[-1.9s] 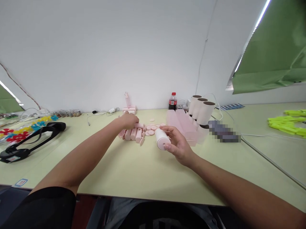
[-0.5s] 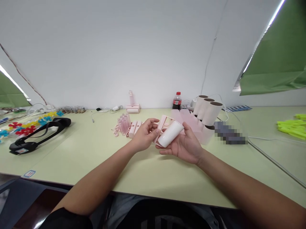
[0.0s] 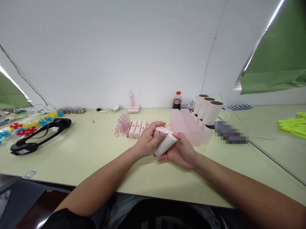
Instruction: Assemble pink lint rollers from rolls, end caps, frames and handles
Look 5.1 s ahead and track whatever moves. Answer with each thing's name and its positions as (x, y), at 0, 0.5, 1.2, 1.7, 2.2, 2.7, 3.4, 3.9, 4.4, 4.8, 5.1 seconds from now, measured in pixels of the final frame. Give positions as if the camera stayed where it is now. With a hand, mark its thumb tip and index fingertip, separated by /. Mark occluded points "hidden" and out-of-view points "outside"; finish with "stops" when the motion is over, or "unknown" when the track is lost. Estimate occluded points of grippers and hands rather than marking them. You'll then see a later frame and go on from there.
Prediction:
white lint roll with pink end caps: (165, 144) (167, 149) (166, 150) (165, 150) (167, 150) (165, 146) (173, 136) (170, 139) (160, 149) (157, 140) (157, 140)
pink roller frame: (163, 132) (167, 140) (164, 141) (165, 140) (166, 142) (166, 143) (166, 138) (163, 142) (160, 157) (155, 146) (155, 146)
left hand: (165, 133)/(165, 124) (169, 143)/(172, 136) (168, 143)/(170, 141) (170, 144)/(170, 141) (170, 144)/(173, 143) (176, 152)/(174, 143) (165, 137)/(160, 118) (155, 126)/(153, 118) (123, 111)/(124, 112) (123, 122)/(123, 119) (124, 123)/(125, 119)
right hand: (170, 133)/(156, 136) (169, 136)/(158, 144) (168, 135)/(157, 142) (169, 133)/(156, 143) (171, 133)/(153, 139) (171, 132)/(154, 142) (167, 135)/(162, 136) (164, 139)/(161, 139) (162, 152)/(160, 147) (165, 144)/(161, 140) (163, 145)/(160, 142)

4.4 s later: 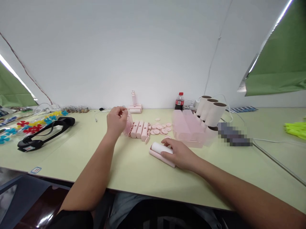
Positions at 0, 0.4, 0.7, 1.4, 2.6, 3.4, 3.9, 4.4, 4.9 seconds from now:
white lint roll with pink end caps: (162, 149) (159, 141) stops
pink roller frame: (161, 157) (157, 146) (157, 146) (156, 146) (159, 147) stops
clear pink roller handle: hidden hidden hidden (126, 122) (183, 129) (178, 133) stops
left hand: (126, 111)/(127, 112) (126, 122)/(125, 119) (126, 122)/(127, 119) (125, 119)/(124, 120) (158, 134)/(158, 133) (162, 136)/(162, 133) (161, 138)/(163, 134) (158, 130)/(158, 128) (126, 113)/(124, 115)
right hand: (163, 153)/(162, 147) (167, 145)/(162, 141) (165, 146)/(162, 142) (164, 145)/(162, 144) (177, 131)/(174, 132) (171, 134)/(170, 139) (170, 134)/(171, 140) (169, 135)/(171, 141) (169, 136)/(171, 142)

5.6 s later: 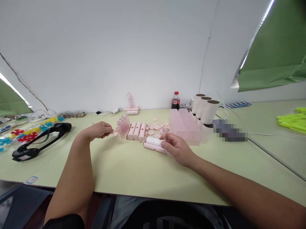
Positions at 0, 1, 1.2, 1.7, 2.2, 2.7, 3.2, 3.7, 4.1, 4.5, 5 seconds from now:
white lint roll with pink end caps: (154, 141) hidden hidden hidden hidden hidden hidden hidden hidden (162, 143) (158, 148)
pink roller frame: (155, 148) hidden hidden hidden hidden hidden hidden hidden hidden (161, 150) (160, 155)
clear pink roller handle: (165, 135) (160, 146) (160, 147) (162, 147) (162, 145) (162, 145) (163, 145) (164, 145) (163, 147) (169, 138) (172, 138)
pink handle cap with heart loop: (114, 132) (155, 140) (154, 141) (156, 143) (157, 140) (158, 140) (158, 140) (158, 143) (158, 142) (167, 126) (181, 123)
left hand: (115, 132)/(108, 135) (157, 135)/(149, 145) (157, 138)/(148, 149) (158, 138)/(150, 152) (158, 134)/(151, 148) (159, 134)/(152, 146) (159, 134)/(152, 147) (160, 136)/(151, 148) (159, 135)/(153, 149) (160, 152)/(165, 141) (160, 162)/(157, 149)
right hand: (161, 143)/(164, 145) (158, 149)/(163, 152) (158, 151)/(158, 152) (160, 150)/(157, 145) (162, 146)/(159, 141) (164, 145)/(160, 138) (161, 146)/(159, 139) (160, 148)/(159, 145) (159, 147)/(162, 151) (169, 134)/(169, 139) (175, 129)/(171, 131)

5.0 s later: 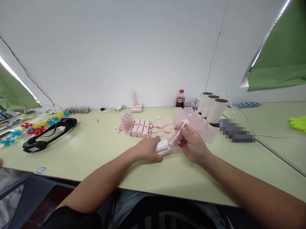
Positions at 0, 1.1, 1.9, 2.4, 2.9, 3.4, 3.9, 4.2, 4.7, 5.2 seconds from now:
white lint roll with pink end caps: (162, 146) (148, 127) (148, 127) (147, 125) (148, 126) (148, 126) (148, 123) (154, 104) (169, 103) (175, 113)
pink roller frame: (164, 153) (153, 130) (155, 132) (153, 129) (154, 130) (155, 131) (154, 126) (161, 107) (170, 112) (176, 122)
clear pink roller handle: (176, 135) (174, 136) (173, 136) (172, 134) (172, 134) (172, 134) (172, 129) (175, 120) (177, 127) (178, 137)
pink handle cap with heart loop: (186, 121) (199, 140) (195, 142) (195, 136) (196, 137) (196, 136) (187, 133) (187, 129) (183, 140) (180, 150)
left hand: (163, 159)/(160, 147) (153, 123)/(154, 126) (156, 126)/(154, 126) (154, 124)/(152, 123) (156, 126)/(154, 125) (157, 126)/(155, 126) (152, 121)/(150, 119) (146, 121)/(145, 121) (142, 122)/(143, 123) (144, 123)/(145, 124)
right hand: (181, 127)/(176, 129) (177, 142)/(175, 132) (174, 143)/(170, 134) (182, 130)/(168, 128) (182, 133)/(170, 130) (182, 132)/(170, 130) (186, 128)/(175, 127) (188, 128)/(182, 122) (174, 135)/(174, 120) (176, 130)/(174, 133)

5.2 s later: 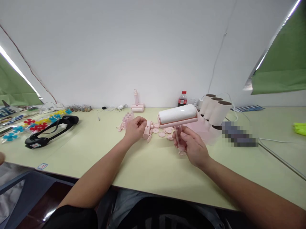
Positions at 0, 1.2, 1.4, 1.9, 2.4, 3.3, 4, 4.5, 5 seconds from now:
white lint roll with pink end caps: (177, 114) (172, 135) (171, 134) (181, 144) (180, 146) (163, 135) (157, 135) (159, 134) (163, 131)
pink roller frame: (178, 123) (182, 150) (170, 152) (164, 152) (164, 154) (167, 144) (162, 142) (163, 141) (165, 139)
clear pink roller handle: (180, 138) (174, 152) hidden hidden hidden hidden (175, 158) stops
pink handle cap with heart loop: (182, 151) hidden hidden hidden hidden hidden (192, 174) (192, 174) (190, 176)
translucent pink roller cover: hidden hidden hidden (184, 126) (176, 127) (161, 118) (157, 124) (159, 127) (162, 131)
left hand: (146, 123)/(146, 124) (169, 135)/(175, 127) (176, 129)/(188, 123) (175, 127)/(186, 123) (177, 132)/(169, 125) (154, 117)/(156, 117) (153, 129)/(155, 120) (154, 131)/(156, 121) (160, 137)/(161, 126)
right hand: (178, 131)/(175, 134) (166, 151)/(163, 147) (162, 152)/(160, 144) (160, 153)/(163, 148) (161, 153)/(162, 149) (162, 151)/(164, 154) (162, 146)/(164, 152) stops

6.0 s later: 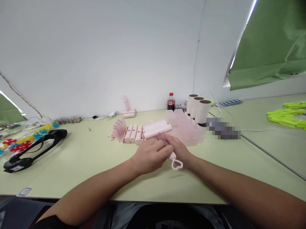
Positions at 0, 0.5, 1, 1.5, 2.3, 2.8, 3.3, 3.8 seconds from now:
white lint roll with pink end caps: (156, 127) (136, 109) (129, 113) stops
pink roller frame: (158, 132) (136, 112) (129, 115) stops
clear pink roller handle: (165, 143) (133, 100) (128, 105) (126, 106) stops
pink handle cap with heart loop: (175, 162) (130, 89) (126, 98) stops
translucent pink roller cover: (156, 126) (136, 111) (129, 117) stops
white lint roll with open cardboard core: (203, 111) (203, 111) (203, 111) (203, 111) (203, 111) (205, 112) (177, 116) (171, 130)
left hand: (166, 149)/(170, 148) (134, 98)/(132, 95) (127, 105)/(123, 103) unknown
right hand: (162, 133)/(159, 142) (157, 144)/(153, 146) (154, 150)/(152, 150) (153, 153)/(151, 152) (151, 160)/(150, 157) (151, 162)/(149, 160) (171, 128)/(169, 122) (169, 130)/(170, 127)

